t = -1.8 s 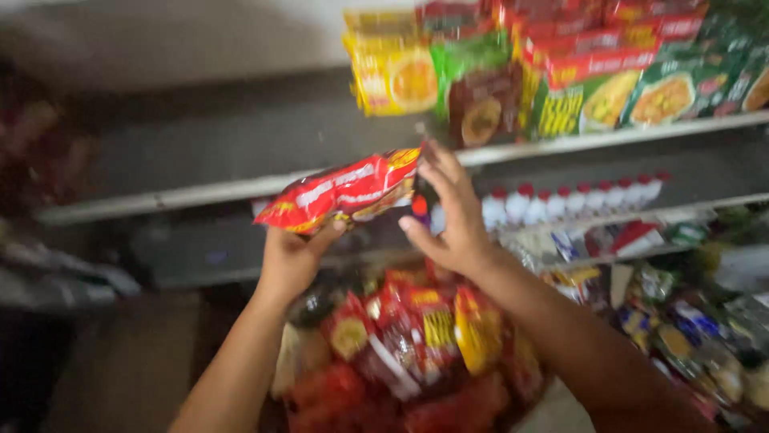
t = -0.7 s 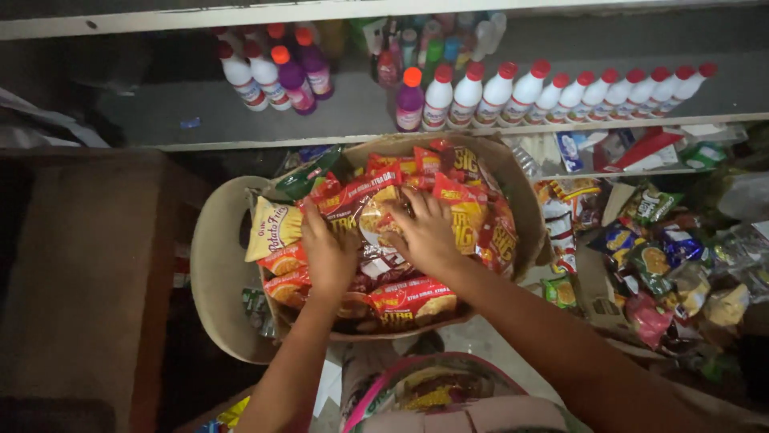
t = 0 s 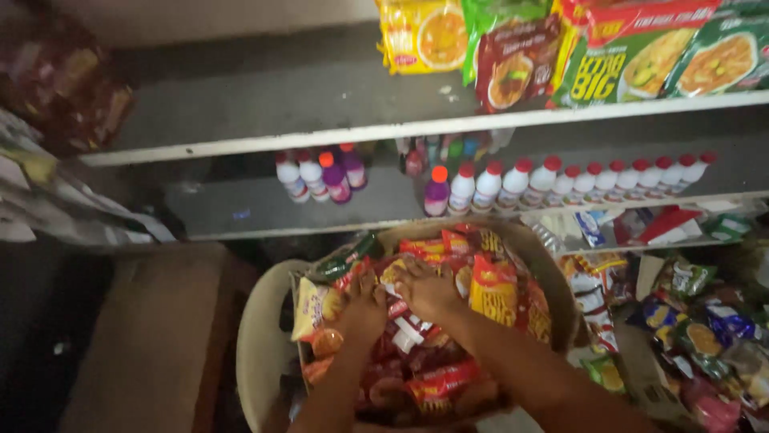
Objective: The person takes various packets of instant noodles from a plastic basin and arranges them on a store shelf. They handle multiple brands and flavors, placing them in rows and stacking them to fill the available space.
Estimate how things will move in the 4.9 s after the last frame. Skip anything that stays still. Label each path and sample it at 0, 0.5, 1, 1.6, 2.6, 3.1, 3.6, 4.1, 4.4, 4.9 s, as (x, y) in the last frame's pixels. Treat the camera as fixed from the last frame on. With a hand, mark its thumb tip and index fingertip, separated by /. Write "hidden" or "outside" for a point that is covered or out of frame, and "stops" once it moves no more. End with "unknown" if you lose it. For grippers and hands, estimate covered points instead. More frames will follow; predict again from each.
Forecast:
maroon spicy beef noodle packet: (517, 65) (517, 65) (524, 71) (521, 63) (473, 255) (501, 251) (507, 250) (513, 242) (521, 247) (533, 256)
left hand: (381, 291)/(368, 270) (403, 251)/(400, 227) (506, 107)/(483, 69) (510, 96)/(484, 82) (456, 266)/(436, 244) (491, 289)/(484, 258) (489, 310)/(483, 271) (482, 318)/(479, 278) (484, 290)/(488, 266) (471, 143)/(472, 118)
right hand: (399, 287)/(396, 270) (419, 236)/(420, 215) (519, 126)/(555, 77) (512, 136)/(538, 88) (485, 263)/(492, 226) (519, 264)/(518, 245) (517, 259)/(523, 241) (505, 250)/(510, 229) (493, 243)/(501, 224) (500, 138)/(509, 99)

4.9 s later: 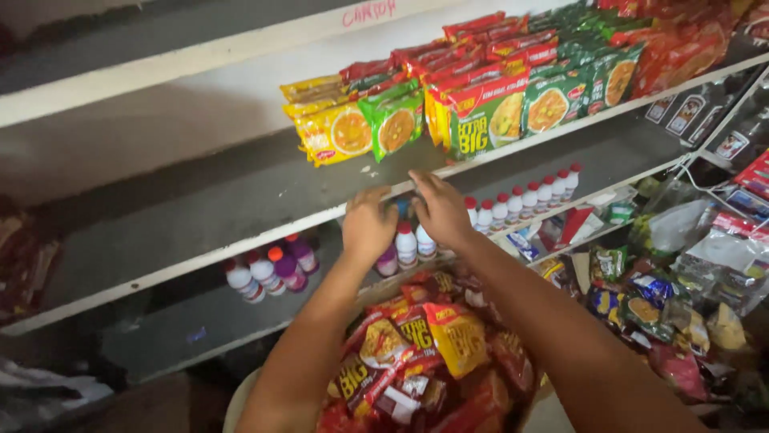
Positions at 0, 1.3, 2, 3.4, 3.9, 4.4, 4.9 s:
light green noodle packets: (394, 123) (397, 124) (412, 155) (428, 291) (415, 297) (405, 309) (411, 294)
left hand: (394, 209)/(389, 190) (389, 155)/(370, 144) (395, 184)/(381, 165) (414, 288)/(388, 281) (416, 300)/(402, 278) (400, 313)/(384, 297) (382, 261)/(381, 254)
right hand: (415, 200)/(412, 170) (410, 178)/(412, 135) (419, 180)/(439, 137) (445, 278)/(460, 245) (422, 294)/(414, 278) (406, 311)/(399, 291) (394, 250)/(393, 244)

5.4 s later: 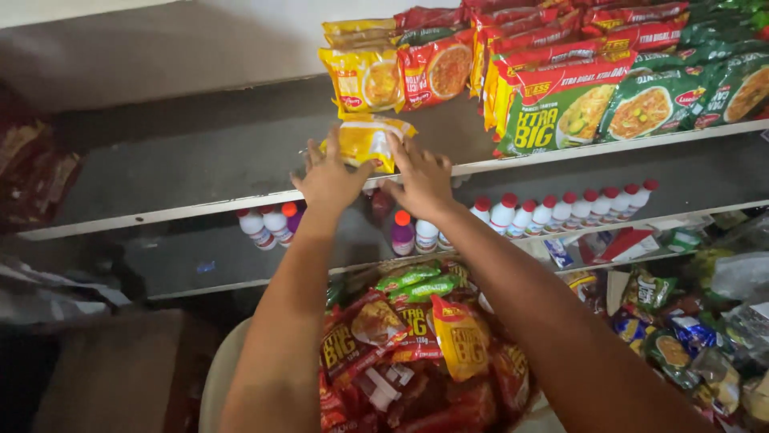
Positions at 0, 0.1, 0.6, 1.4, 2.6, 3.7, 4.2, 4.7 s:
small yellow Lucky Me noodle packet: (367, 142) (370, 142) (354, 159) (362, 295) hidden (365, 304) (365, 304) hidden
green Xtra Big noodle packet: (561, 111) (561, 111) (561, 111) (561, 111) (580, 116) (503, 146) outside outside
left hand: (372, 161)/(331, 120) (380, 167)/(343, 127) (366, 185)/(341, 159) (355, 319)/(350, 298) (538, 174)/(532, 137) (462, 170)/(455, 156) (222, 9)/outside outside
right hand: (382, 187)/(391, 131) (382, 188)/(391, 131) (391, 208)/(395, 151) (391, 314)/(374, 295) (566, 155)/(619, 121) (525, 191)/(558, 148) (402, 58)/outside outside

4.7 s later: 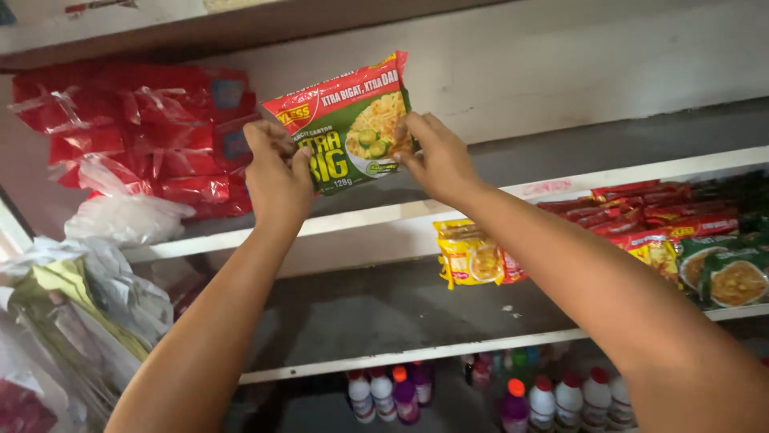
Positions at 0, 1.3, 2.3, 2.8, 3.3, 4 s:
green Xtra Big noodle packet: (345, 127) (314, 151) (317, 156) (318, 154) (312, 152) (296, 154)
left hand: (305, 147)/(277, 132) (292, 185)/(285, 164) (307, 199)/(290, 171) (305, 178)/(305, 166) (303, 195)/(310, 189) (405, 204)/(406, 187)
right hand: (395, 155)/(403, 132) (343, 176)/(327, 156) (343, 176)/(336, 167) (353, 189)/(333, 179) (359, 189)/(350, 188) (411, 217)/(406, 203)

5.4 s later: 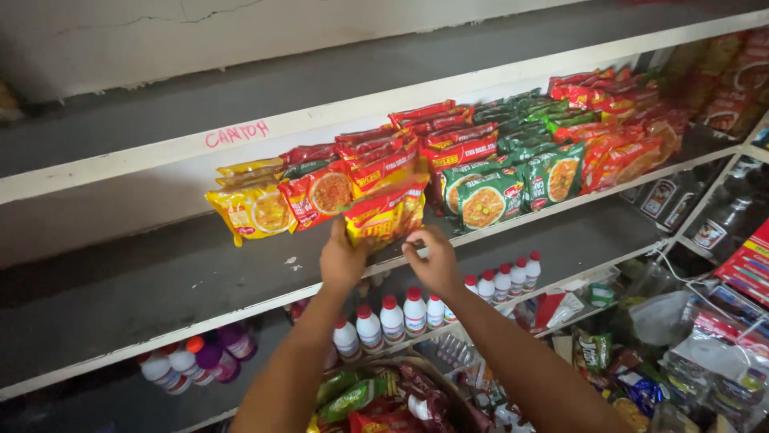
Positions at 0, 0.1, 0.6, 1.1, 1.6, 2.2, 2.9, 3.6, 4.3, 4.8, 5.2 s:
red and yellow cheesy Xtra Big noodle packet: (387, 216) (373, 225) (255, 244) outside outside outside outside outside outside stops
left hand: (370, 239)/(346, 222) (352, 246)/(329, 225) (223, 273)/(211, 255) outside outside outside outside outside outside (237, 296)/(243, 277) (386, 251)/(371, 225)
right hand: (404, 247)/(410, 241) (399, 243)/(410, 235) (311, 252)/(314, 217) outside outside outside outside outside outside (259, 286)/(253, 275) (429, 243)/(427, 234)

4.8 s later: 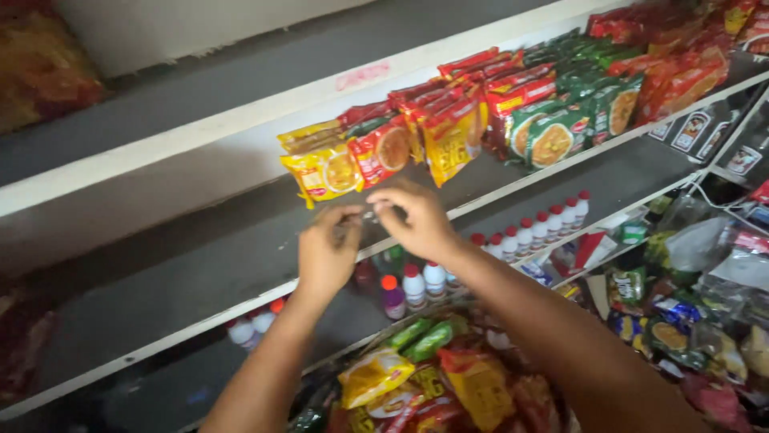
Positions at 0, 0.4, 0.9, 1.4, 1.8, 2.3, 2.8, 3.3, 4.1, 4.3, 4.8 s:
yellow Xtra Big noodle packet: (454, 142) (454, 142) (442, 142) (438, 159) (422, 174) (316, 238) (22, 83) outside outside outside outside
left hand: (353, 222)/(355, 207) (445, 193)/(428, 172) (452, 166)/(420, 158) (429, 183)/(417, 181) (395, 192)/(389, 190) (253, 252)/(252, 248) outside outside outside outside outside
right hand: (377, 206)/(371, 199) (483, 180)/(480, 173) (481, 155)/(485, 145) (467, 161)/(484, 132) (454, 179)/(453, 155) (361, 246)/(357, 221) (57, 80)/(72, 49) outside/(10, 44) (41, 106)/(49, 100) (13, 140)/outside (42, 172)/(4, 157)

